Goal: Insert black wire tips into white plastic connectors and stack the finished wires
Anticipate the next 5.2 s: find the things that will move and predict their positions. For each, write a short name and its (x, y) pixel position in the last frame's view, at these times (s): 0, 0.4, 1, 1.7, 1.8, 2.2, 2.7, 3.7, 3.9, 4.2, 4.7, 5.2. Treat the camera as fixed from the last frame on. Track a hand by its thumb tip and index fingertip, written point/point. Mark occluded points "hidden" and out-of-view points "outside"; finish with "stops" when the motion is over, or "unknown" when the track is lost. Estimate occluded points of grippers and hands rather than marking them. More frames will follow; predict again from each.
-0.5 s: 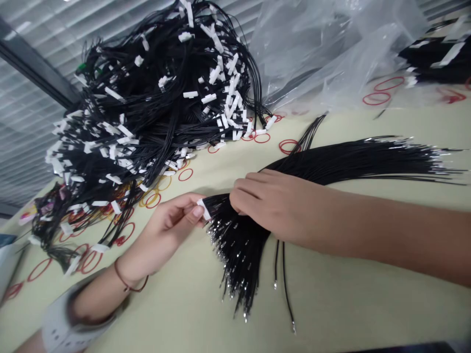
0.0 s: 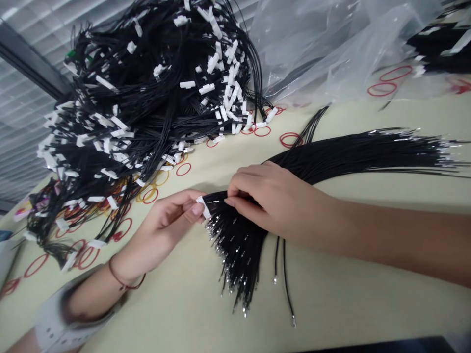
left hand: (206, 205)/(214, 212) (208, 210)/(217, 214) (207, 202)/(214, 206) (204, 200)/(214, 199) (204, 200)/(214, 198) (206, 201)/(215, 201) (206, 205)/(217, 200) (205, 202)/(215, 198) (207, 204)/(217, 202) (210, 210)/(224, 208) (204, 202)/(216, 194) (206, 203)/(213, 205)
right hand: (229, 196)/(238, 203) (233, 197)/(234, 204) (249, 209)/(244, 220) (233, 205)/(238, 213) (232, 206)/(238, 212) (237, 203)/(241, 209) (243, 202)/(243, 209) (244, 205)/(237, 212) (238, 206)/(234, 212) (236, 211)/(231, 216) (232, 198)/(214, 182) (247, 203)/(236, 208)

